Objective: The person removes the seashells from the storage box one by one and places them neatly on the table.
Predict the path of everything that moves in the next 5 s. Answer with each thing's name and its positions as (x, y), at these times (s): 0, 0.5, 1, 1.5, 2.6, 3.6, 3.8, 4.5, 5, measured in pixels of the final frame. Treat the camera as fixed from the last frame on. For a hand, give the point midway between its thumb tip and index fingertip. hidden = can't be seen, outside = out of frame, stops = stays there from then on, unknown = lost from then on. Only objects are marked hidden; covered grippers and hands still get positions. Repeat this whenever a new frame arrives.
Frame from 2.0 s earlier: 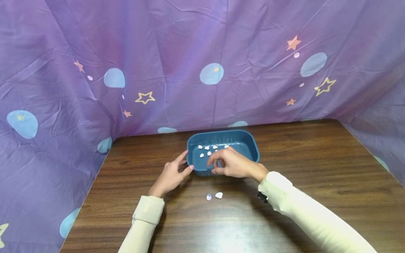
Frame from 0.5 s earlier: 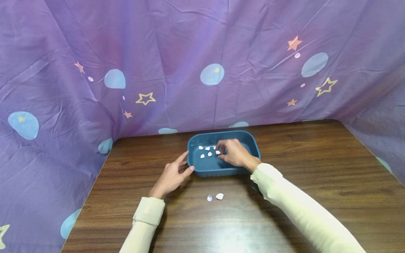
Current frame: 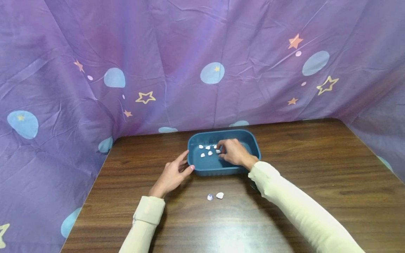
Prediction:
small white seashell: (218, 151) (218, 151) (218, 151) (218, 152) (219, 153) (215, 156) (214, 157) (214, 162) (216, 168)
right hand: (223, 153) (224, 151) (224, 152) (224, 152) (224, 153) (219, 156) (219, 157) (219, 162) (221, 169)

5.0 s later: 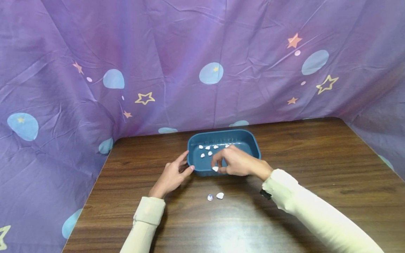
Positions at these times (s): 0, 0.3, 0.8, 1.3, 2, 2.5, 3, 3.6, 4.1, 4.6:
small white seashell: (216, 169) (218, 173) (223, 179) (227, 186) (229, 194) stops
right hand: (221, 169) (224, 174) (228, 179) (233, 187) (237, 193) (237, 192) (237, 192) (235, 192) (226, 188) (216, 177)

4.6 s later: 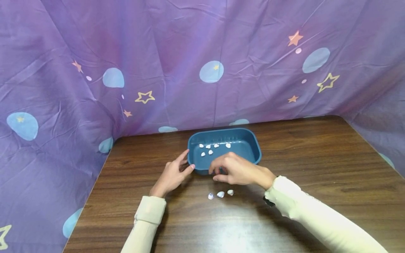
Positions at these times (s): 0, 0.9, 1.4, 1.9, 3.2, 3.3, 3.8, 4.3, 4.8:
right hand: (217, 176) (219, 151) (225, 147) (231, 148) stops

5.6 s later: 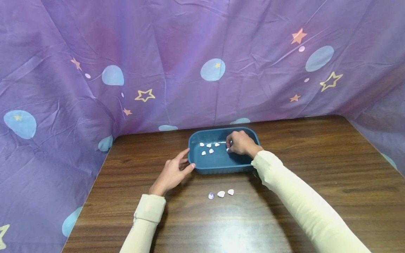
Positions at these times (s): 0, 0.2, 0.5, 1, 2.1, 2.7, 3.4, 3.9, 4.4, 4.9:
rounded white seashell: (228, 150) (228, 150) (227, 150) (226, 152) (226, 157) (228, 161) (233, 165) (235, 171) (238, 179) (241, 190)
right hand: (234, 149) (234, 150) (232, 151) (232, 151) (231, 156) (233, 160) (238, 164) (240, 170) (243, 178) (246, 189)

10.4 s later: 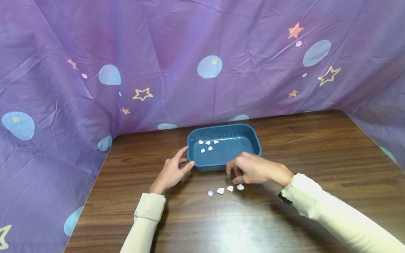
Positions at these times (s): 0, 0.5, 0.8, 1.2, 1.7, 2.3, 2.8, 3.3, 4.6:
right hand: (236, 179) (232, 173) (229, 169) (226, 165) (224, 162) (222, 158) (221, 155) (217, 152) (216, 149)

